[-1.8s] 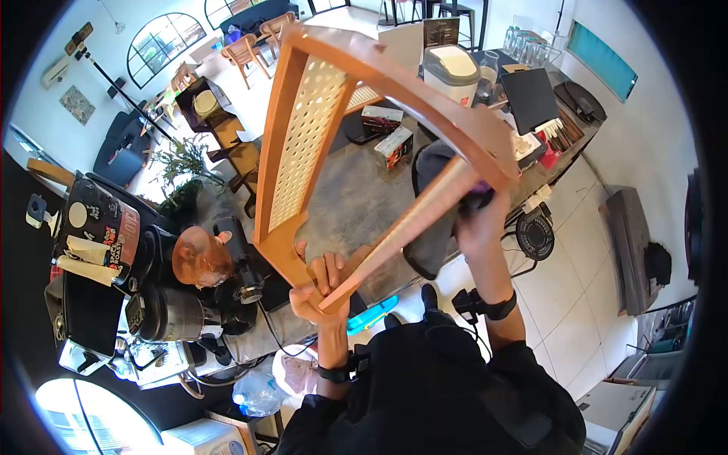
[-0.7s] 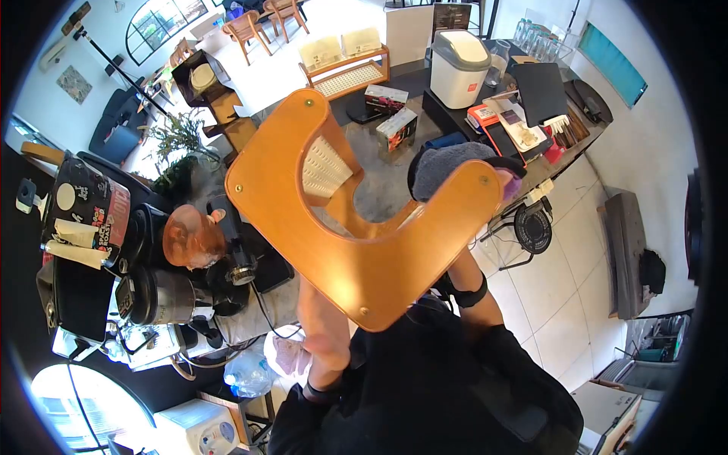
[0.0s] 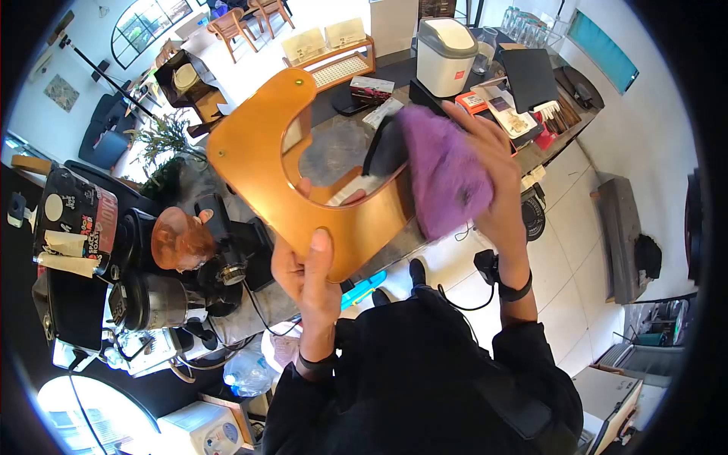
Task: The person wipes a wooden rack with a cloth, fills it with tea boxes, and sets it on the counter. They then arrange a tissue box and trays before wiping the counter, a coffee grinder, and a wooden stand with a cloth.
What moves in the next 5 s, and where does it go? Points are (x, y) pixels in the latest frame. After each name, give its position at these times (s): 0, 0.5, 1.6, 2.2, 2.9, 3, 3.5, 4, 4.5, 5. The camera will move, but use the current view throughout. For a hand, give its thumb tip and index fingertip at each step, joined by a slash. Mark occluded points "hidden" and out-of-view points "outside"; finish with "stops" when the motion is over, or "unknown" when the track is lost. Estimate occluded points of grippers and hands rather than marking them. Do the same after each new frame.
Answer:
wooden rack with woven cane shelves: (313, 182) (314, 186) (322, 168) (359, 147) (319, 142) (326, 150) (362, 163) (362, 170) (330, 172) (333, 183)
purple and grey cloth: (438, 168) (443, 228) (416, 181) (415, 177) (381, 199) (390, 223) (447, 158) (430, 172) (414, 186) (399, 199)
left hand: (312, 236)/(296, 189) (304, 263)/(289, 197) (276, 224)/(271, 176) (292, 211)/(287, 172) (298, 216)/(281, 188) (318, 213)/(294, 202) (378, 207)/(373, 193) (397, 219)/(390, 213) (405, 211)/(395, 200) (369, 230)/(344, 214)
right hand: (450, 169)/(446, 152) (424, 239)/(440, 175) (408, 196)/(404, 176) (415, 176)/(423, 153) (387, 171)/(373, 167) (395, 182)/(379, 179) (449, 137)/(439, 134) (423, 134)/(410, 121) (395, 154)/(386, 154) (384, 134)/(377, 132)

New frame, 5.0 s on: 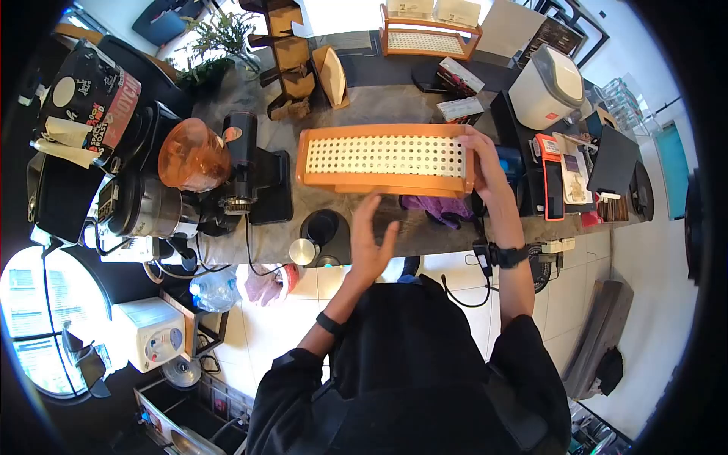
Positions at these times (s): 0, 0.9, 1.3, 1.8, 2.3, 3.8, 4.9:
wooden rack with woven cane shelves: (384, 162) (375, 141) (376, 139) (372, 146) (354, 150) (380, 143) (368, 148)
peach tea box: (461, 111) (454, 114) (451, 92) (392, 92) (365, 126) (335, 140) (337, 132)
blackcurrant tea box: (458, 77) (458, 77) (458, 77) (458, 77) (458, 77) (453, 77) (421, 130)
left hand: (397, 226)/(381, 198) (360, 184)/(351, 156) (361, 179)/(350, 156) (355, 187)/(345, 160) (306, 166)/(280, 148) (297, 153)/(303, 145) (301, 158)/(300, 152)
right hand: (462, 140)/(455, 133) (454, 108)/(447, 88) (459, 97)/(454, 73) (398, 100)/(388, 57) (383, 135)/(374, 85) (459, 86)/(473, 79) (457, 156)/(415, 105)

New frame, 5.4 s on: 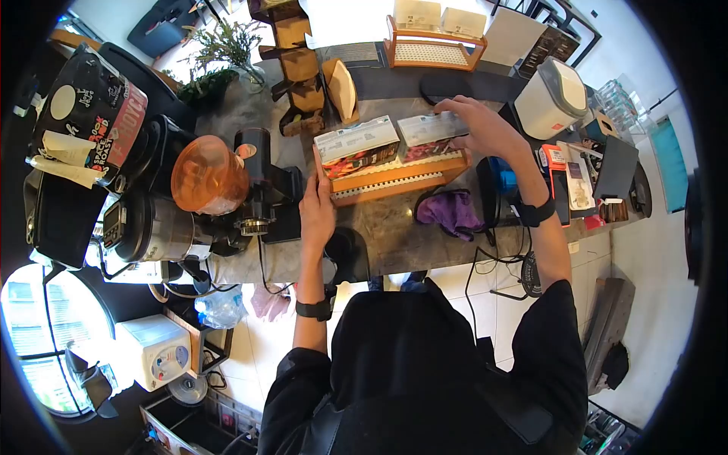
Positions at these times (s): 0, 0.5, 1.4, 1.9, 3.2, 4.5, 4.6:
wooden rack with woven cane shelves: (392, 168) (394, 170) (397, 173) (395, 175) (564, 379) (641, 323) (650, 309)
peach tea box: (356, 146) (356, 145) (359, 148) (356, 152) (543, 364) (640, 310) (647, 296)
blackcurrant tea box: (433, 134) (429, 141) (433, 140) (432, 141) (570, 393) (647, 328) (655, 310)
left hand: (324, 177)/(317, 172) (329, 158)/(308, 136) (315, 160)/(302, 144) (308, 165)/(317, 153) (542, 369)/(547, 347) (647, 305)/(643, 294) (654, 295)/(651, 282)
right hand: (458, 146)/(439, 111) (450, 155)/(433, 117) (474, 117)/(478, 96) (473, 147)/(455, 141) (572, 404)/(570, 393) (644, 341)/(641, 334) (652, 320)/(649, 314)

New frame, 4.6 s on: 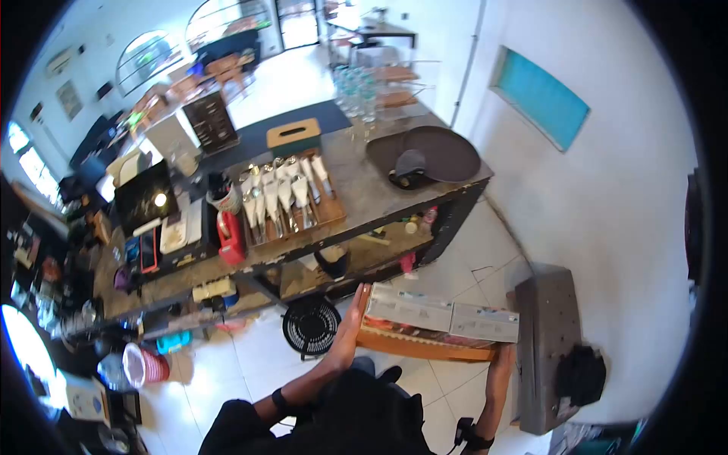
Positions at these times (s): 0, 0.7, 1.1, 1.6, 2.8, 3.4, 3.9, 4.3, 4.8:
wooden rack with woven cane shelves: (430, 337) (374, 135) (335, 78) (297, 79) (273, 114) (269, 112) stops
peach tea box: (409, 312) (339, 113) (299, 59) (268, 62) (252, 101) stops
blackcurrant tea box: (485, 325) (408, 94) (352, 45) (309, 52) (281, 91) stops
left hand: (356, 311)/(360, 285) (290, 123)/(298, 126) (269, 57)/(277, 65) (241, 63)/(247, 75) (230, 105)/(235, 112) (239, 117)/(236, 125) (256, 155)/(248, 148) stops
right hand: (505, 342)/(497, 332) (454, 117)/(437, 115) (384, 54)/(373, 55) (330, 53)/(325, 53) (299, 91)/(299, 89) stops

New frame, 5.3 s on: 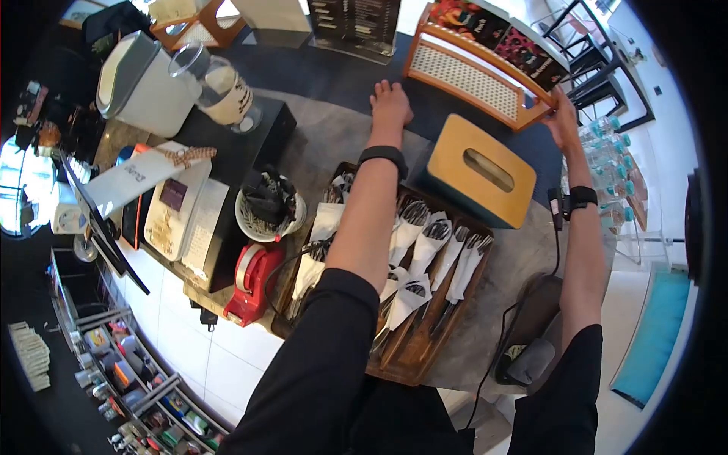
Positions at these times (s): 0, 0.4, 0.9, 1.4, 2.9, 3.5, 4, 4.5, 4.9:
teal tissue box with wooden lid: (481, 172) (481, 172) (481, 172) (481, 172) (489, 179) (498, 181) (528, 203) (539, 194) (501, 163)
right hand: (556, 87)/(545, 81) (556, 87)/(547, 79) (555, 89)/(552, 82) (557, 87)/(554, 80) (528, 219)/(539, 194) (520, 219)/(525, 200) (547, 244)/(555, 224) (552, 231)/(561, 207) (519, 208)/(534, 176)

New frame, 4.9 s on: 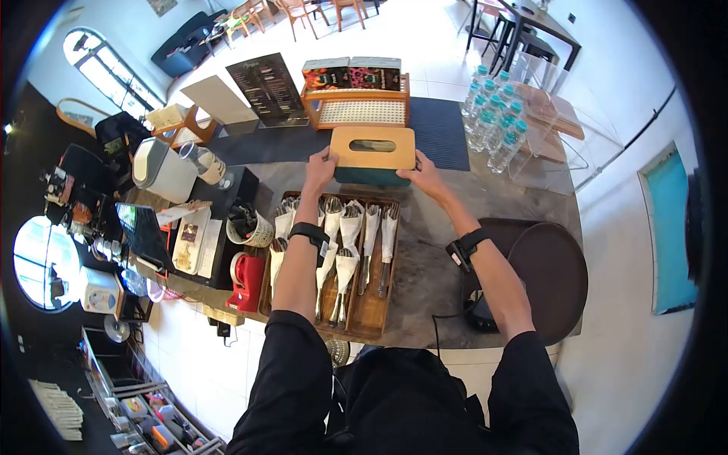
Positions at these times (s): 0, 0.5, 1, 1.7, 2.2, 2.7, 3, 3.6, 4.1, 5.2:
teal tissue box with wooden lid: (372, 151) (357, 162) (374, 161) (366, 164) (352, 166) (345, 170) (345, 170) (345, 168) (367, 160) (366, 173)
left hand: (335, 156)/(333, 147) (323, 167)/(317, 159) (343, 169)/(341, 158) (333, 176)/(328, 163) (320, 179)/(313, 168) (306, 250)/(296, 229) (293, 313)/(282, 295) (284, 325)/(258, 313) (280, 318)/(260, 310) (287, 334)/(273, 325)
right hand: (396, 172)/(411, 148) (382, 186)/(391, 163) (399, 186)/(412, 162) (391, 189)/(405, 166) (379, 198)/(397, 169) (390, 274)/(405, 252) (390, 280)/(399, 268) (370, 189)/(358, 161) (387, 185)/(371, 159) (389, 282)/(391, 275)

